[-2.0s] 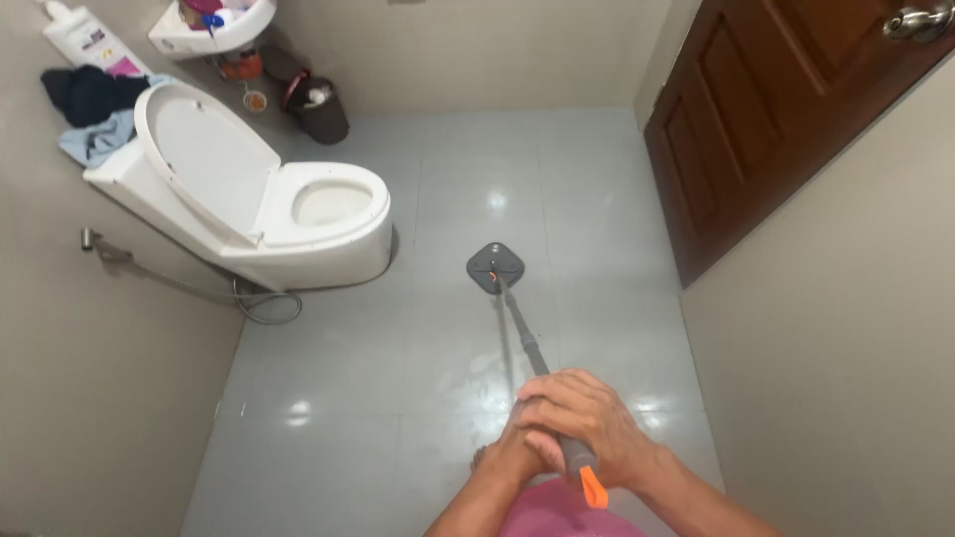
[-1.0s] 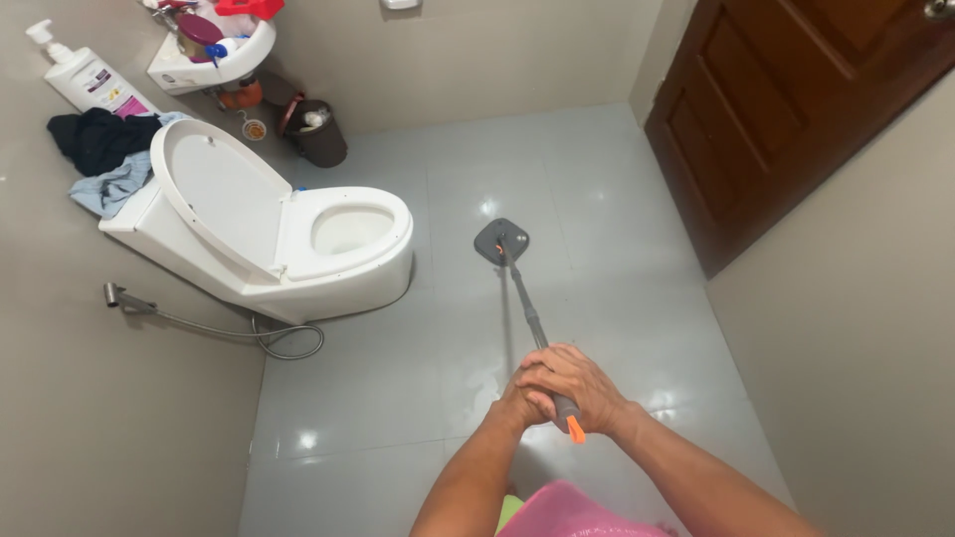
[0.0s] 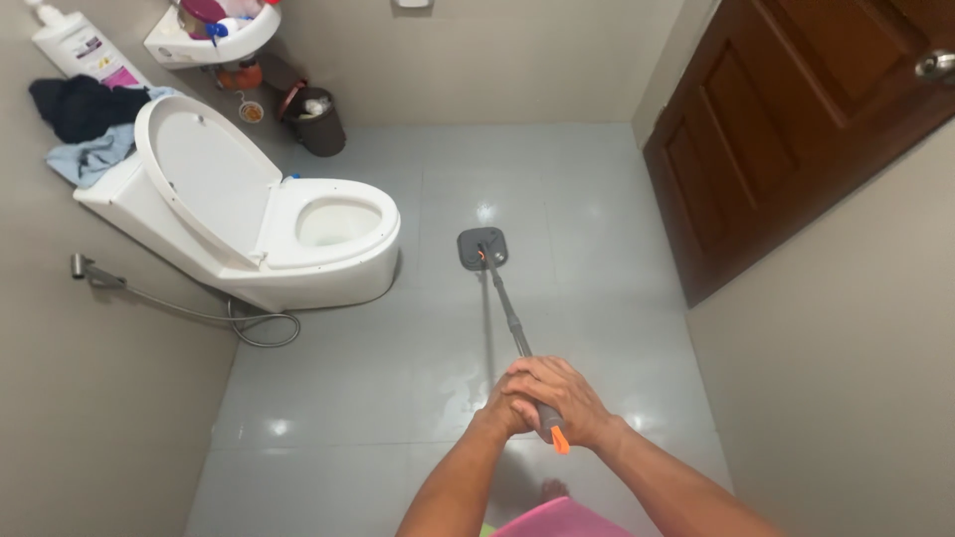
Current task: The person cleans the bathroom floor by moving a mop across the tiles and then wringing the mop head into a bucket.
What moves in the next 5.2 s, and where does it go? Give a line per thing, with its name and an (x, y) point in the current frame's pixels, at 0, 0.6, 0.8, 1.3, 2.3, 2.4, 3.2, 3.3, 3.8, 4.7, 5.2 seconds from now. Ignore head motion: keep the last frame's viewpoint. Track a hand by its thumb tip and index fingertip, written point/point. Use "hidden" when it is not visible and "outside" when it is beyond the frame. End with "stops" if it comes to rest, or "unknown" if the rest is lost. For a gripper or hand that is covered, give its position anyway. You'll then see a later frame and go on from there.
grey flat mop with orange loop: (515, 325) (501, 323) (485, 320) (469, 365) (459, 382) (462, 381) (451, 372) (450, 377) (433, 324) (419, 333) (426, 380)
left hand: (556, 402)/(557, 388) (531, 401)/(536, 383) (522, 400)/(531, 379) (527, 433)/(536, 405) (514, 476)/(519, 447) (515, 458)/(520, 435) (510, 462)/(506, 446) (507, 463)/(509, 448) (470, 391)/(471, 371) (461, 401)/(463, 375) (485, 444)/(486, 424)
right hand: (528, 410)/(511, 392) (485, 406)/(480, 389) (475, 411)/(466, 384) (457, 460)/(453, 440) (445, 473)/(445, 457) (450, 465)/(449, 456) (437, 481)/(433, 461) (427, 495)/(425, 474) (431, 407)/(411, 384) (403, 410)/(393, 397) (409, 502)/(397, 485)

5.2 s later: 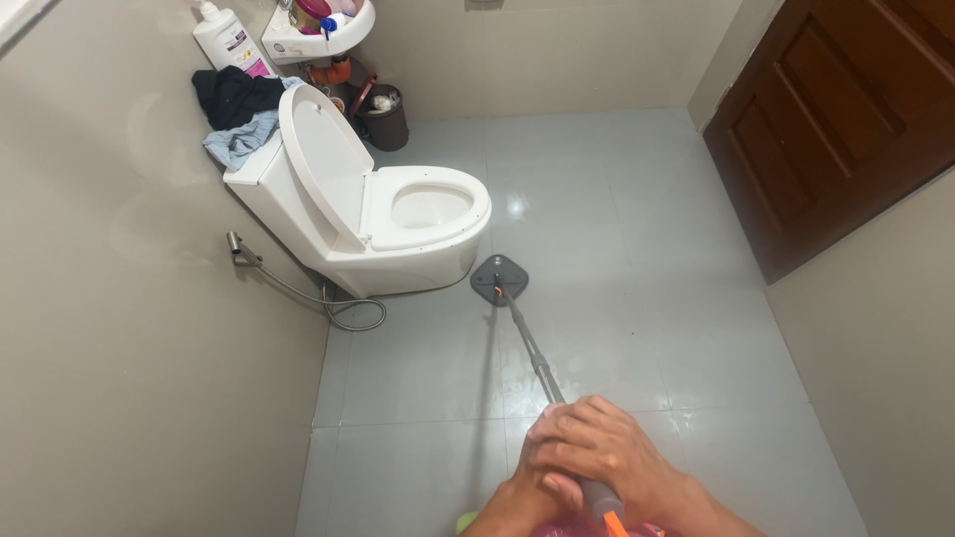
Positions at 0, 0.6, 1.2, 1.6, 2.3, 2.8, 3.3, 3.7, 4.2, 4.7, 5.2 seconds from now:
grey flat mop with orange loop: (540, 364) (517, 320) (529, 352) (528, 307) (545, 334) (572, 348) (574, 340) (592, 366) (601, 381) (613, 395) (597, 369)
left hand: (592, 433)/(591, 414) (564, 410)/(554, 401) (579, 430)/(577, 410) (571, 380)/(570, 356) (578, 409)/(575, 381) (617, 443)/(617, 425) (612, 440)/(608, 428) (640, 471)/(640, 455) (649, 472)/(651, 448) (669, 492)/(668, 472) (637, 455)/(641, 437)
right hand: (550, 479)/(538, 461) (517, 394)/(507, 381) (534, 442)/(529, 430) (525, 380)/(517, 368) (537, 407)/(531, 397) (571, 438)/(565, 419) (571, 423)/(567, 413) (607, 476)/(596, 455) (606, 470)/(601, 459) (632, 505)/(625, 483) (609, 454)/(600, 440)

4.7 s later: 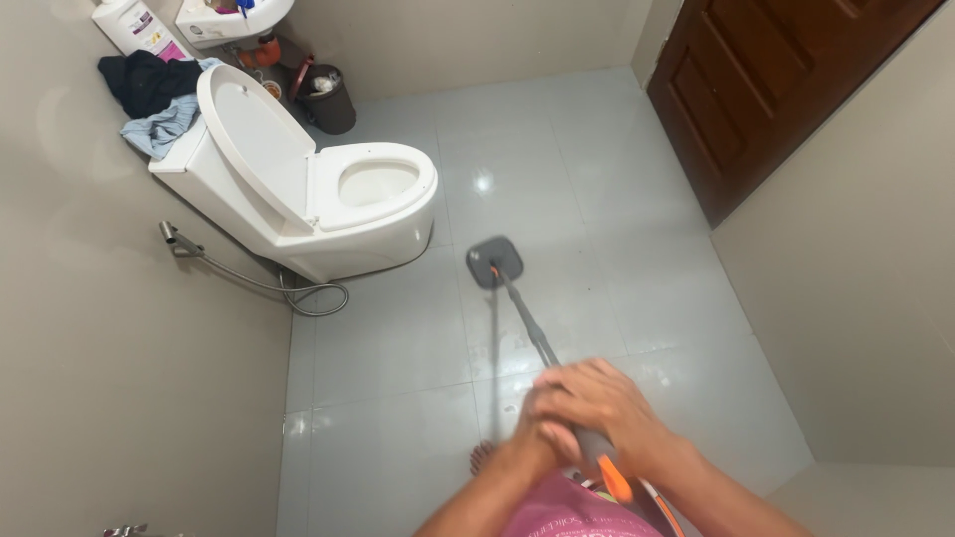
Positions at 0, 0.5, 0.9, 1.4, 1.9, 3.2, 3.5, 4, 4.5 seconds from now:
grey flat mop with orange loop: (537, 337) (530, 320) (540, 323) (541, 323) (550, 325) (560, 341) (539, 302) (561, 342) (543, 303)
left hand: (599, 420)/(598, 403) (577, 396)/(580, 379) (595, 412)/(592, 395) (589, 403)/(591, 389) (616, 428)/(614, 413) (618, 422)/(617, 403) (581, 382)/(581, 365) (631, 436)/(621, 423) (590, 380)/(588, 364)
right hand: (551, 428)/(543, 410) (539, 392)/(530, 380) (551, 414)/(543, 397) (549, 405)/(542, 393) (570, 429)/(559, 407) (570, 428)/(566, 413) (540, 377)/(534, 364) (580, 453)/(575, 430) (547, 380)/(541, 363)

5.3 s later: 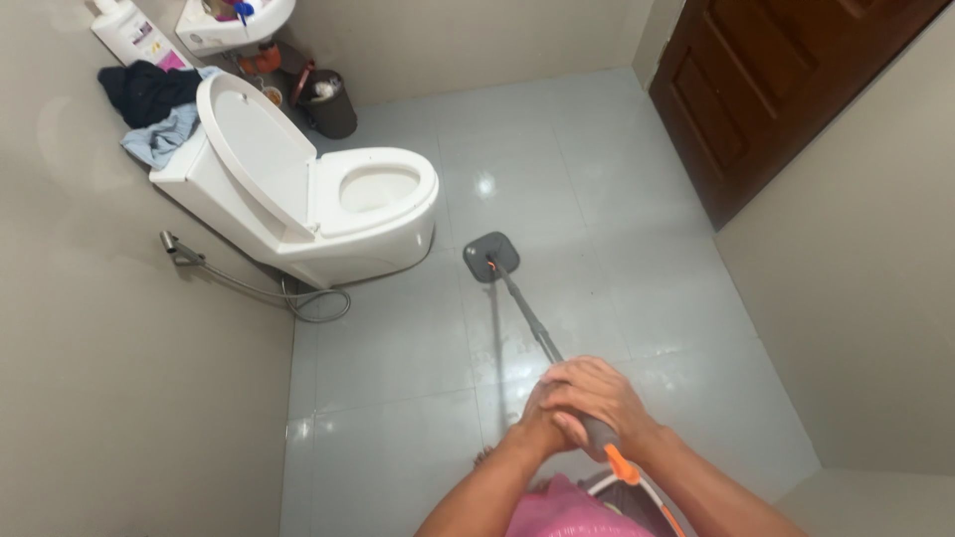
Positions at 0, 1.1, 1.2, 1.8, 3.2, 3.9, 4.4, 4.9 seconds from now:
grey flat mop with orange loop: (539, 331) (505, 317) (500, 313) (498, 355) (451, 289) (476, 332) (471, 287) (479, 316)
left hand: (596, 411)/(599, 386) (555, 389)/(551, 370) (552, 387)/(546, 367) (562, 433)/(552, 422) (494, 355)/(496, 332) (530, 409)/(531, 392) (518, 352)/(519, 328) (543, 413)/(546, 390)
right hand: (555, 417)/(552, 401) (510, 394)/(504, 380) (505, 390)/(498, 374) (502, 446)/(494, 432) (443, 354)/(437, 340) (476, 412)/(467, 401) (471, 358)/(463, 342) (476, 431)/(473, 403)

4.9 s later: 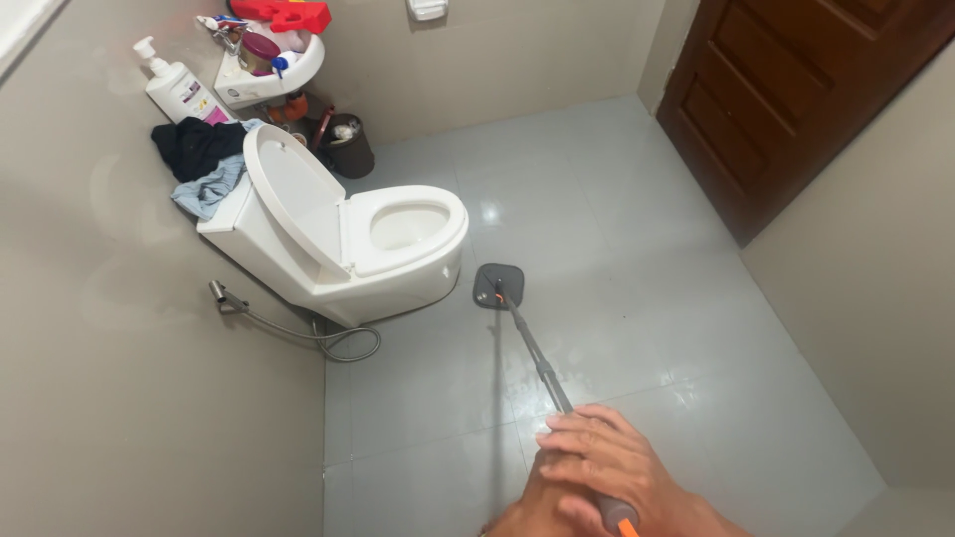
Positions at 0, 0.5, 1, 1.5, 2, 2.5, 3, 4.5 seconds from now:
grey flat mop with orange loop: (545, 370) (524, 315) (551, 328) (571, 350) (546, 306) (585, 329) (570, 313) (539, 245)
left hand: (615, 472)/(616, 446) (568, 391)/(572, 369) (604, 412)/(607, 371) (637, 442)/(631, 421) (598, 389)/(590, 374) (653, 417)/(642, 397) (616, 404)/(611, 382) (554, 254)/(554, 253)
right hand: (558, 498)/(553, 467) (530, 398)/(520, 382) (571, 410)/(555, 387) (591, 438)/(584, 428) (553, 392)/(544, 376) (606, 423)/(594, 403) (570, 396)/(564, 385) (528, 235)/(534, 247)

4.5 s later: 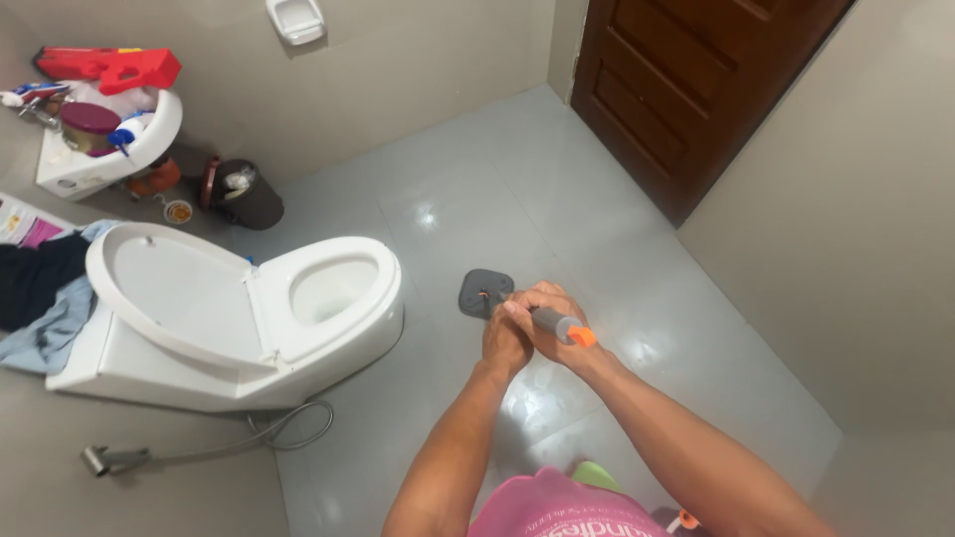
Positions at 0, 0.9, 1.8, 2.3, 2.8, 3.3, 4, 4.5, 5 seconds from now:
grey flat mop with orange loop: (518, 306) (565, 222) (803, 469) outside outside outside outside outside outside
left hand: (534, 307)/(532, 302) (560, 246)/(553, 226) (758, 486)/(777, 466) outside outside outside outside outside outside
right hand: (507, 308)/(516, 317) (556, 197)/(555, 214) (786, 452)/(784, 436) outside outside outside outside outside outside

